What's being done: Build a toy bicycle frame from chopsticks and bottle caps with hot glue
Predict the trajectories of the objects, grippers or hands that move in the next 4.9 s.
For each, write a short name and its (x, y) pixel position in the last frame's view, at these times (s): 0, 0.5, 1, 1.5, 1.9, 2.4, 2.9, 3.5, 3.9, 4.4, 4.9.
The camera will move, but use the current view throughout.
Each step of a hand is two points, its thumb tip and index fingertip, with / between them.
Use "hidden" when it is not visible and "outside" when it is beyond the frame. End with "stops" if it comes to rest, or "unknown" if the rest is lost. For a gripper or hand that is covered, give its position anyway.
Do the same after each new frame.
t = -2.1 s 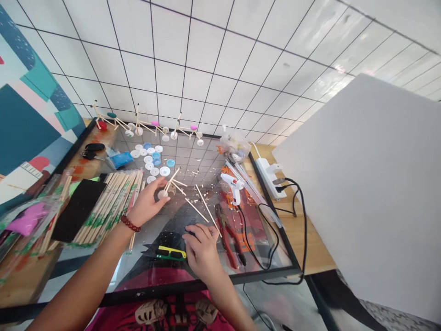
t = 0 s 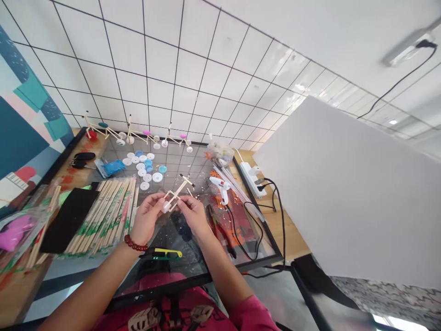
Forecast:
left hand: (166, 199)/(165, 196) (164, 200)/(169, 198) (169, 203)/(174, 204) (169, 203)/(175, 205) (166, 200)/(172, 200) (172, 204)/(176, 205) (172, 205)/(177, 207) (166, 200)/(169, 197) (164, 200)/(163, 193) (167, 203)/(164, 193) (173, 209)/(170, 195)
right hand: (177, 201)/(174, 201) (184, 201)/(179, 201) (194, 191)/(191, 186) (192, 192)/(187, 190) (194, 195)/(193, 188) (191, 191)/(190, 182) (192, 191)/(187, 187) (176, 204)/(173, 200) (177, 203)/(174, 201) stops

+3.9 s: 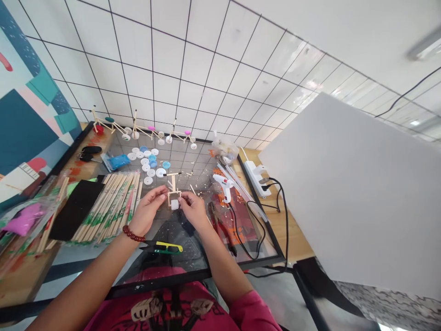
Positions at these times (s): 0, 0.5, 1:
left hand: (167, 195)/(166, 188) (169, 198)/(167, 188) (175, 205)/(173, 190)

